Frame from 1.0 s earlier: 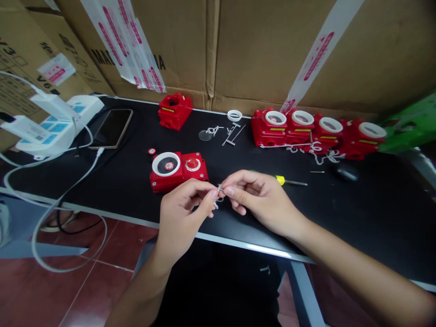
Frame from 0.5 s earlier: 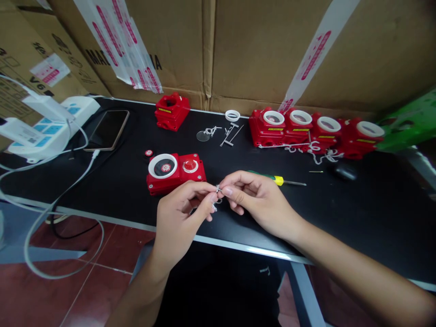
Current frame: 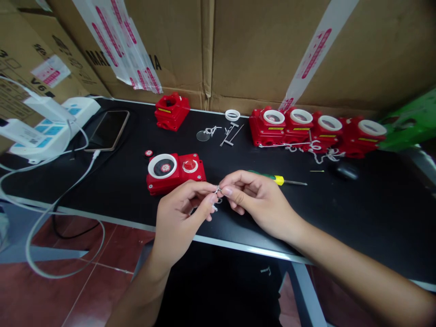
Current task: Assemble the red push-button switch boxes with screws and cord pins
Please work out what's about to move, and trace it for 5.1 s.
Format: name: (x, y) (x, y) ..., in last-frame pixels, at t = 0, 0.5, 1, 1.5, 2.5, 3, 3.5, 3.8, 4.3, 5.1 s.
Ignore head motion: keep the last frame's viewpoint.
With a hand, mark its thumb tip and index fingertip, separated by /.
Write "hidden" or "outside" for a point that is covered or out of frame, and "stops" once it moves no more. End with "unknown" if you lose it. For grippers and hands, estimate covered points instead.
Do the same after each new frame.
green and yellow screwdriver: (277, 180) (277, 180) (277, 180) (277, 180) (277, 180) (277, 180) (277, 180) (255, 176) (303, 155) (262, 168)
screw with white cord and pin: (217, 196) (216, 197) (214, 202) (215, 207) (218, 215) (219, 212) (220, 212) (213, 201) (210, 204) (209, 201)
left hand: (215, 195)/(218, 191) (212, 194)/(215, 195) (211, 195)/(216, 196) (214, 198)/(218, 203) (218, 208)/(221, 211) (218, 207)/(221, 207) (218, 206)/(220, 210) (202, 194)/(205, 199) (196, 193)/(197, 197) (196, 191)/(196, 194)
right hand: (219, 189)/(221, 191) (219, 189)/(220, 192) (214, 197)/(218, 197) (215, 202)/(221, 200) (215, 205)/(223, 205) (215, 209)/(223, 203) (220, 202)/(226, 206) (248, 185)/(246, 172) (358, 127)/(339, 115) (296, 152)/(295, 140)

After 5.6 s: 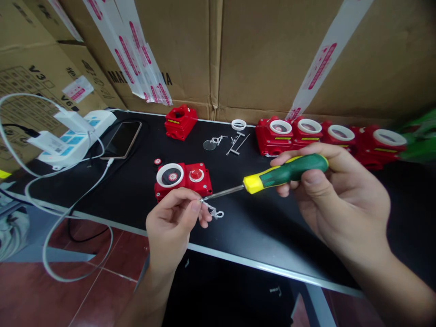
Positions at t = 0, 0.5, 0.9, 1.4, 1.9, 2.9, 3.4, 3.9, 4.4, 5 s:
red push-button switch box with white ring: (183, 182) (183, 182) (183, 182) (183, 182) (183, 182) (183, 182) (184, 201) (194, 207) (178, 192) (177, 196)
green and yellow screwdriver: (266, 179) (267, 179) (265, 179) (259, 186) (257, 196) (272, 191) (275, 193) (287, 200) (283, 191) (258, 202)
screw with white cord and pin: (213, 211) (213, 210) (212, 209) (212, 208) (214, 207) (217, 203) (221, 202) (230, 207) (237, 198) (223, 202)
left hand: (199, 198)/(200, 203) (197, 197)/(199, 201) (198, 196)/(198, 200) (198, 199)/(199, 203) (208, 204)/(208, 203) (175, 201)/(146, 161) (171, 219)/(143, 173) (177, 215)/(197, 185) (183, 211)/(163, 174) (183, 216)/(162, 181)
right hand: (299, 170)/(304, 154) (302, 170)/(305, 154) (296, 173)/(301, 156) (287, 185)/(273, 174) (276, 200)/(262, 193) (282, 192)/(272, 195) (287, 195)/(275, 199) (299, 200)/(284, 201) (296, 192)/(282, 194) (266, 202)/(258, 203)

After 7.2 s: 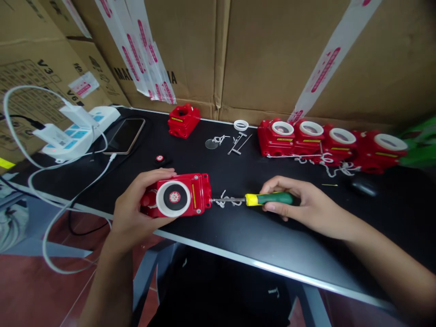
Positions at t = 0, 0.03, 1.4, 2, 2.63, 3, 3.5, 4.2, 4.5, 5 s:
green and yellow screwdriver: (254, 200) (254, 199) (258, 203) (257, 204) (258, 203) (258, 205) stops
screw with white cord and pin: (224, 201) (224, 201) (228, 206) (227, 205) (227, 204) (226, 207) (228, 208) (229, 211) stops
left hand: (182, 208)/(171, 178) (182, 207)/(170, 177) (189, 218)/(178, 181) stops
right hand: (262, 206)/(262, 199) (262, 204)/(261, 199) (262, 205)/(264, 205) (261, 209)/(263, 207) (262, 207)/(263, 206) (263, 219)/(269, 205) (263, 217)/(265, 202) (264, 220)/(264, 204) (263, 214)/(262, 214) (264, 222)/(267, 209)

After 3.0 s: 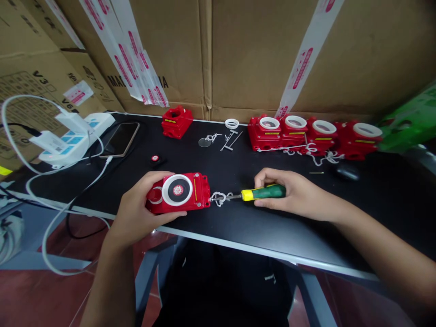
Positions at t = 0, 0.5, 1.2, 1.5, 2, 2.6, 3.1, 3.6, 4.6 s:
green and yellow screwdriver: (249, 194) (250, 195) (249, 195) (249, 196) (251, 197) (251, 199) (250, 201) stops
screw with white cord and pin: (220, 198) (222, 199) (222, 202) (221, 204) (222, 203) (223, 204) (222, 206) (222, 208) (223, 204)
right hand: (254, 205)/(260, 194) (254, 204)/(256, 191) (255, 207)/(255, 193) (254, 201)/(254, 203) (255, 208)/(258, 198) (254, 209)/(256, 199) (250, 207)/(254, 200) (252, 203)/(254, 205) (250, 209)/(254, 216)

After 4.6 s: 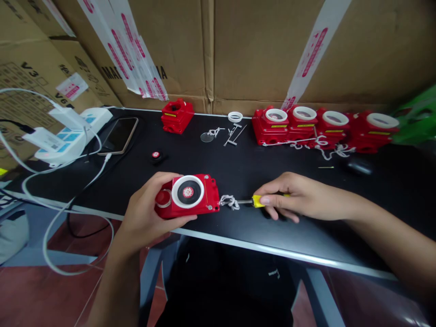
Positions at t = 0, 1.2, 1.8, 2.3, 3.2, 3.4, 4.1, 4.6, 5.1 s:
green and yellow screwdriver: (259, 201) (259, 203) (261, 198) (262, 197) (263, 200) (263, 199) (262, 198) (261, 202) (270, 193)
screw with white cord and pin: (229, 202) (231, 209) (233, 200) (233, 201) (233, 203) (232, 200) (232, 205) (232, 210) (239, 198)
left hand: (193, 213)/(181, 181) (194, 217)/(182, 183) (194, 214)/(180, 182) (192, 213)/(177, 181) (193, 216)/(177, 182) (193, 214)/(178, 181) (192, 212)/(178, 180) (194, 218)/(184, 184) (190, 208)/(168, 162)
right hand: (258, 207)/(261, 213) (261, 210)/(262, 212) (262, 202)/(257, 201) (266, 204)/(263, 195) (266, 200)/(265, 201) (265, 209)/(264, 196) (268, 207)/(265, 194) (261, 204)/(259, 201) (272, 193)/(268, 191)

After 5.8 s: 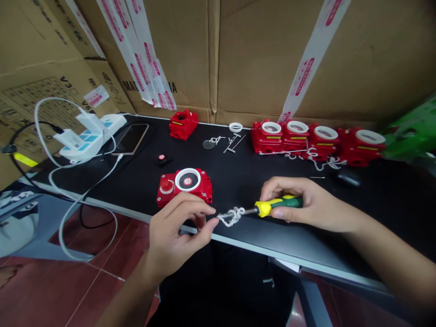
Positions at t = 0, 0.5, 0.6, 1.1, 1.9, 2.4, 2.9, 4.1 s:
green and yellow screwdriver: (264, 209) (262, 210) (262, 208) (260, 204) (259, 208) (258, 207) (259, 209) (255, 196)
screw with white cord and pin: (232, 216) (231, 217) (231, 215) (229, 209) (232, 213) (232, 212) (231, 213) (228, 198)
left hand: (210, 214)/(213, 213) (214, 216)/(217, 221) (215, 216)/(217, 220) (211, 212)/(213, 212) (213, 213)/(217, 217) (212, 214)/(217, 212) (212, 213)/(214, 217) (186, 205)/(173, 178)
right hand: (267, 216)/(264, 206) (265, 217)/(262, 207) (263, 216)/(261, 207) (262, 214)/(261, 202) (262, 216)/(261, 207) (262, 217)/(261, 206) (262, 219)/(262, 207) (258, 204)/(257, 197)

